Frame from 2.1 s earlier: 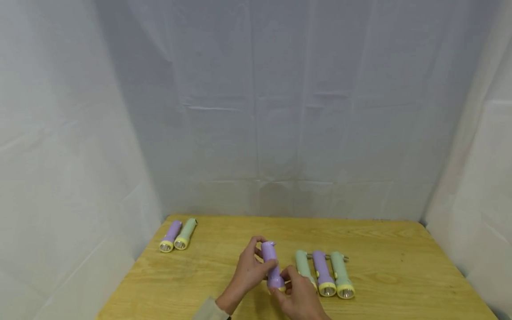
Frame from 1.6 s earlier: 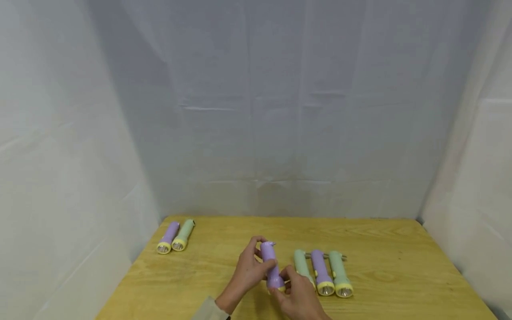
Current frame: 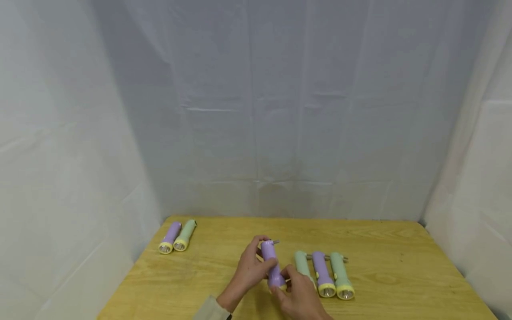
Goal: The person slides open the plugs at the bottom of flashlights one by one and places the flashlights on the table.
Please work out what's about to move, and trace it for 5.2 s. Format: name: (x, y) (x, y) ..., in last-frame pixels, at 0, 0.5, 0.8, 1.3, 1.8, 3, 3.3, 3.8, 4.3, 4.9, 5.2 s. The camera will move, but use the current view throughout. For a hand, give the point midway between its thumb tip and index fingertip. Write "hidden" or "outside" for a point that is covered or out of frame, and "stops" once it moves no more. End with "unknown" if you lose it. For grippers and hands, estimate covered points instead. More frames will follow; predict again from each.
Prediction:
purple flashlight: (272, 264) (272, 262) (274, 262) (275, 264) (278, 267) (282, 272) (283, 272) stops
left hand: (267, 247) (267, 246) (268, 245) (269, 247) (271, 249) (277, 256) (279, 255) (280, 254) (280, 254) (279, 252) (277, 251)
right hand: (267, 280) (268, 277) (269, 275) (269, 275) (271, 276) (273, 280) (276, 279) (277, 278) (278, 279) (279, 278) (280, 274)

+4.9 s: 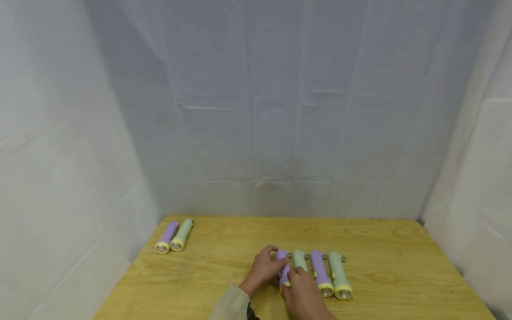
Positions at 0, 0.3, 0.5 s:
right hand: (277, 278) (278, 274) (278, 267)

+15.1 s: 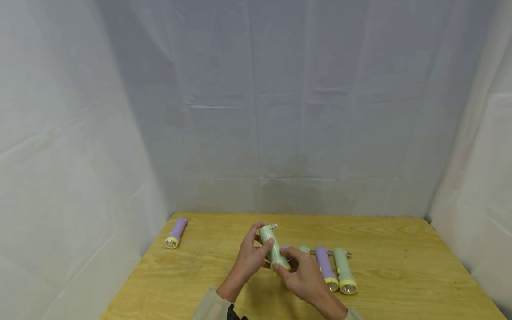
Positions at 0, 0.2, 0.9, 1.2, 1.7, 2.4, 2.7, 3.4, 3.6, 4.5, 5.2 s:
pale green flashlight: (273, 249) (274, 249) (270, 248) (267, 252) (265, 256) (262, 263) (263, 265) (266, 268) (267, 269) (271, 267) (273, 266)
left hand: (264, 229) (265, 229) (259, 228) (257, 231) (255, 236) (254, 242) (256, 246) (260, 249) (261, 251) (265, 249) (266, 248)
right hand: (268, 256) (268, 257) (263, 255) (261, 259) (258, 263) (257, 273) (257, 274) (258, 275) (258, 276) (264, 276) (268, 275)

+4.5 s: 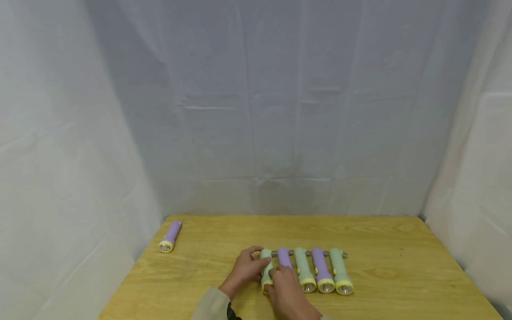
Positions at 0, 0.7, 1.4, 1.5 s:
left hand: (260, 251) (262, 249) (247, 240) (240, 237)
right hand: (260, 279) (264, 277) (262, 260) (262, 257)

